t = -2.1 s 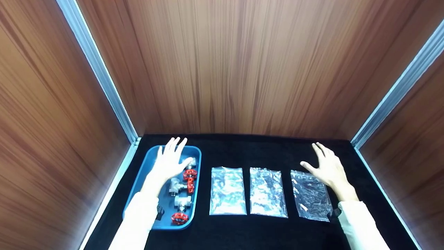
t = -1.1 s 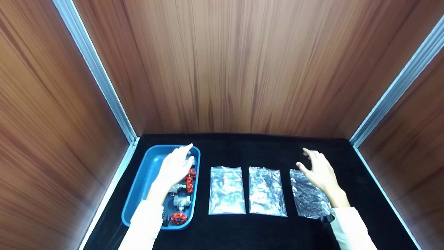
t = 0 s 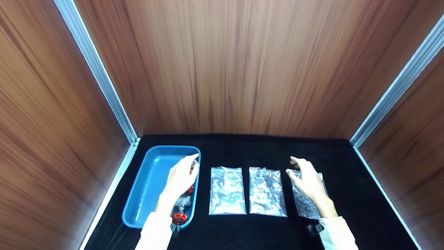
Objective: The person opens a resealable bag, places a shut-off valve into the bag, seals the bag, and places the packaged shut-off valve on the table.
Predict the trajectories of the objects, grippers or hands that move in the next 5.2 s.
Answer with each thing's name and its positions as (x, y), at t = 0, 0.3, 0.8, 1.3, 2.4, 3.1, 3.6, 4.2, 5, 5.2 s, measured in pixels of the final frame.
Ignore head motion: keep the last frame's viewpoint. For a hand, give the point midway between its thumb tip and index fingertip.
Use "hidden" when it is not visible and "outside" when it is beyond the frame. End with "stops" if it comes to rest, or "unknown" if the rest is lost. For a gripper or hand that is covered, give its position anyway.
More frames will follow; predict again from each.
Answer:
left hand: (202, 157) (204, 160) (207, 166) (212, 172) (218, 182) (219, 184) (217, 184) stops
right hand: (293, 162) (286, 166) (281, 170) (270, 177) (255, 186) (250, 188) stops

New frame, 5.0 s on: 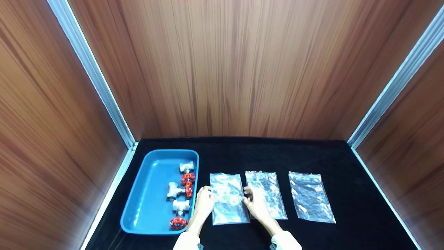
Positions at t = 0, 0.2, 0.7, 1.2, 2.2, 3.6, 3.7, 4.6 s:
clear resealable plastic bag: (228, 199) (229, 198) (230, 199) (232, 196) (234, 189) (234, 184) (236, 184) (242, 191)
left hand: (215, 189) (215, 190) (217, 190) (220, 186) (223, 182) (228, 181) (230, 182) (240, 190)
right hand: (247, 191) (248, 190) (249, 189) (250, 186) (255, 180) (248, 170) (247, 170) (248, 176)

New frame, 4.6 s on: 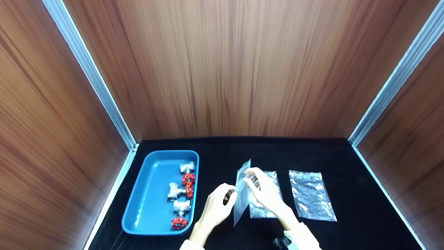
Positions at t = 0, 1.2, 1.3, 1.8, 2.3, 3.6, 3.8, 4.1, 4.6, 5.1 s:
left hand: (240, 190) (239, 187) (237, 186) (233, 183) (232, 183) (236, 188) (238, 190) (238, 192) (233, 193) (237, 191)
right hand: (247, 175) (248, 184) (250, 184) (257, 182) (260, 181) (253, 181) stops

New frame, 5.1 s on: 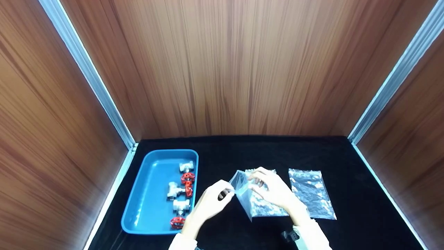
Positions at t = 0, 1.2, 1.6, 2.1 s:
left hand: (237, 190) (217, 175) (206, 170) (195, 168)

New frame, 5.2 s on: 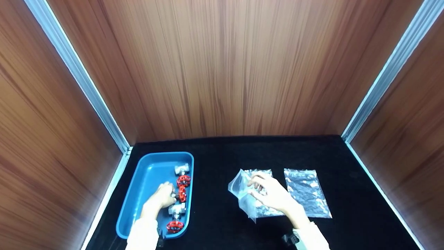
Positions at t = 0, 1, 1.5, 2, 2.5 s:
metal shut-off valve with red handwheel: (176, 194) (174, 190) (171, 186) (173, 181) (177, 178)
left hand: (178, 195) (178, 186) (177, 182) (178, 177) (185, 175)

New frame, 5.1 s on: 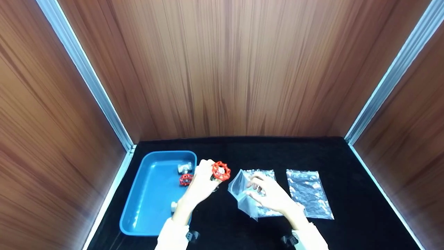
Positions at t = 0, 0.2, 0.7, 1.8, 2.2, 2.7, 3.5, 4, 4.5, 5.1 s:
clear resealable plastic bag: (243, 194) (244, 193) (244, 193) (243, 194) (244, 194) (244, 195) (244, 197) (243, 199) (244, 201) (245, 205)
metal shut-off valve with red handwheel: (219, 176) (221, 177) (221, 176) (223, 181) (226, 182) (228, 181) (234, 184) (236, 186) (237, 189) (238, 196)
left hand: (225, 171) (228, 173) (229, 170) (233, 172) (237, 173) (238, 171) (242, 174) (244, 176) (244, 181) (243, 188)

